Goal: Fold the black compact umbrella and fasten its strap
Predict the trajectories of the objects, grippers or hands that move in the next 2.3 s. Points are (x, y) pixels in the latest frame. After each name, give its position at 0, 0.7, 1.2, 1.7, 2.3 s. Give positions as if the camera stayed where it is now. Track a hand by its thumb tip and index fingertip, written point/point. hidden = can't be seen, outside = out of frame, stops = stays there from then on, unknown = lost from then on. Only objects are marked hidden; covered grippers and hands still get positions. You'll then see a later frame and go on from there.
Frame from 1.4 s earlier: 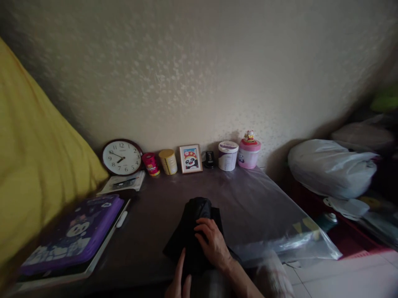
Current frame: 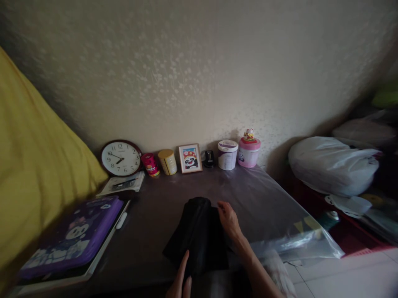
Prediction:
right hand: (219, 208)/(216, 204) (224, 215)/(219, 215) (216, 217)/(215, 221) (212, 214)/(211, 218) (205, 213)/(205, 209)

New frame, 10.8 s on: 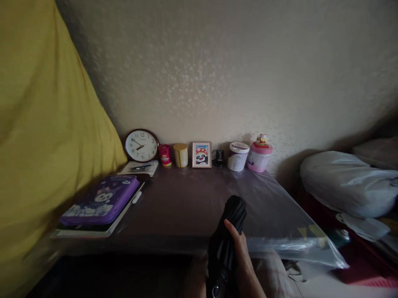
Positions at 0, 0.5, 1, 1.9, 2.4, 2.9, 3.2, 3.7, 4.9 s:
black compact umbrella: (226, 245) (224, 239) (220, 240) (218, 246) (224, 246) (221, 248) (205, 242) (199, 237) (199, 240)
right hand: (226, 220)/(225, 223) (219, 223)/(223, 221) (218, 225)/(216, 225) unknown

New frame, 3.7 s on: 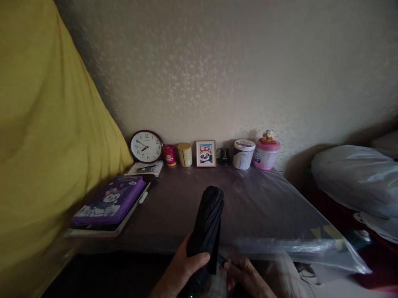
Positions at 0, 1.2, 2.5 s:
black compact umbrella: (205, 238) (205, 240) (216, 234)
right hand: (228, 259)/(230, 279) (238, 255)/(231, 262) (220, 247)/(214, 248)

